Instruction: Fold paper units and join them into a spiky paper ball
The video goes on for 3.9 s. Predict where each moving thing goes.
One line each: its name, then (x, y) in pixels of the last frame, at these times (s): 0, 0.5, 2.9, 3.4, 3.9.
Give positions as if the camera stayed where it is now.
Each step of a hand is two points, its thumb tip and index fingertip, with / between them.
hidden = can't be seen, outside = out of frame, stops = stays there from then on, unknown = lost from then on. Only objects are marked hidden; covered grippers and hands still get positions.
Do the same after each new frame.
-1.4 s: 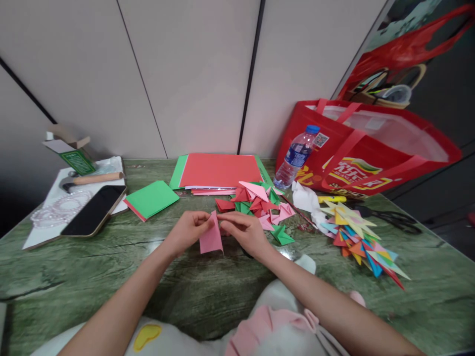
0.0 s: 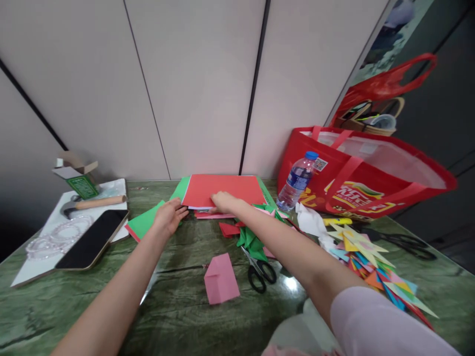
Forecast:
large red and green paper sheets: (223, 190) (222, 188) (227, 182) (229, 180) hidden
left hand: (181, 202)/(180, 196) (176, 187)/(177, 187) (205, 190)/(202, 185) (205, 183)/(203, 179) (195, 196)/(195, 199)
right hand: (209, 213)/(213, 202) (220, 208)/(219, 198) (225, 190)/(227, 187) (224, 190)/(226, 186) unknown

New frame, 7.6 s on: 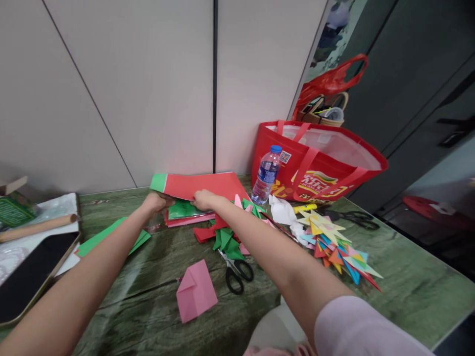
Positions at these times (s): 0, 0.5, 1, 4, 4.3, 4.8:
large red and green paper sheets: (202, 186) (202, 188) (202, 193) (197, 198) stops
large green paper sheet: hidden (167, 206) (117, 196) hidden hidden hidden
right hand: (190, 206)/(195, 202) (197, 218)/(196, 202) (195, 224)/(195, 206) (185, 214)/(182, 206) (195, 280)/(195, 270) (203, 271)/(195, 271)

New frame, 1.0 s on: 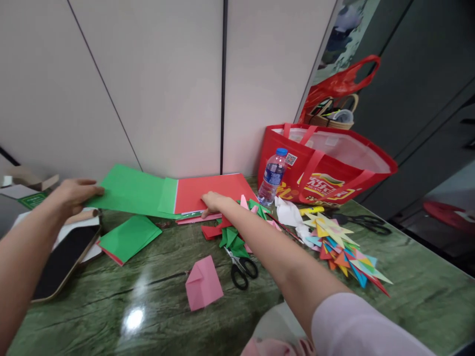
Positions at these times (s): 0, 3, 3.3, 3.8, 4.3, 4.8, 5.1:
pink origami paper: (203, 284) (203, 284) (203, 284) (206, 284) (214, 271) (215, 272) (214, 276)
right hand: (203, 221)/(203, 204) (194, 211)/(191, 203) (204, 269)/(204, 261) (210, 263)/(203, 262) (212, 256)/(212, 250) (213, 251)/(212, 246) (211, 252)/(213, 254)

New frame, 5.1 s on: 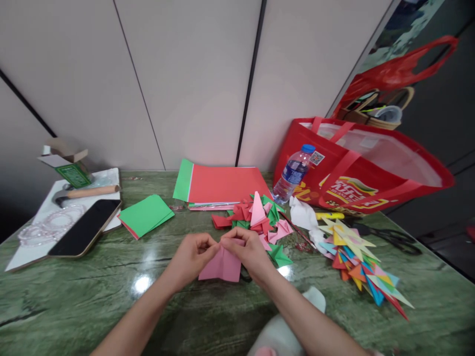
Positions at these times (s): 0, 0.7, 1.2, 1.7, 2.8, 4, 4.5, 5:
pink origami paper: (220, 263) (216, 253) (213, 257) (210, 259) (213, 257) (217, 266) (207, 258) (212, 256)
left hand: (224, 245)/(218, 257) (219, 234)/(220, 239) (219, 239)/(218, 245) (217, 240)/(216, 244) (221, 248)/(218, 236) (221, 239)/(218, 248) (213, 229)/(204, 240) (213, 229)/(208, 238)
right hand: (221, 240)/(223, 242) (226, 237)/(217, 229) (219, 243)/(218, 233) (218, 247)/(218, 241) (220, 243)/(220, 236) (218, 245)/(225, 252) (223, 247)/(223, 253) (219, 242)/(221, 240)

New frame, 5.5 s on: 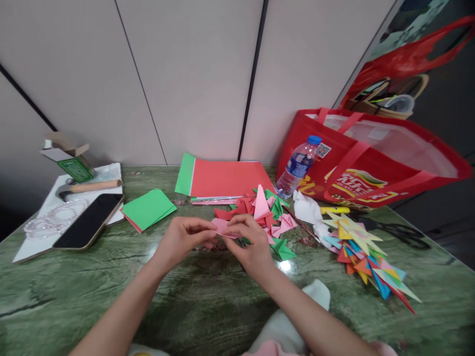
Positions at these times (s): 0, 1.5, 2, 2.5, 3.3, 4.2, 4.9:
pink origami paper: (224, 228) (229, 217) (232, 215) (232, 215) (230, 217) (230, 218) (223, 219)
left hand: (219, 235)/(220, 232) (220, 230)/(219, 222) (223, 229)/(221, 221) (224, 228)/(222, 222) (226, 236)/(217, 207) (226, 231)/(226, 229) (220, 228)/(219, 224)
right hand: (227, 235)/(223, 236) (224, 233)/(227, 232) (228, 227)/(228, 231) (230, 225)/(231, 227) (229, 227)/(236, 225) (228, 229)/(237, 214) (229, 231)/(232, 212)

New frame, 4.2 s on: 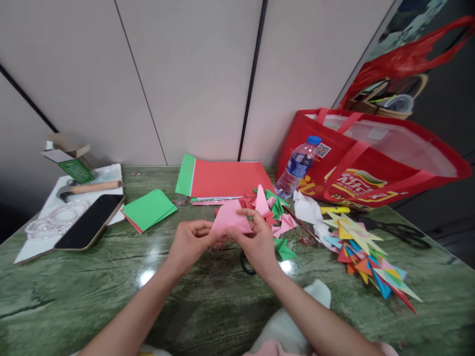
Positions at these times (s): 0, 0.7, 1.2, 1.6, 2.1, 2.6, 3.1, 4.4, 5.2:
pink origami paper: (230, 219) (223, 219) (219, 217) (223, 250) (222, 244) (225, 254) (220, 241) (215, 243) (215, 249)
left hand: (226, 232)/(226, 230) (220, 228)/(219, 224) (214, 226)/(211, 224) (214, 248)/(213, 250) (226, 234)/(222, 240) (229, 244)/(220, 254) (224, 234)/(219, 241) (223, 231)/(217, 241) (224, 240)/(217, 246)
right hand: (228, 229)/(237, 214) (230, 231)/(232, 212) (234, 234)/(232, 217) (223, 237)/(222, 225) (224, 233)/(223, 229) (226, 228)/(227, 235) (227, 229)/(227, 226) (223, 234)/(220, 233) (219, 242)/(224, 232)

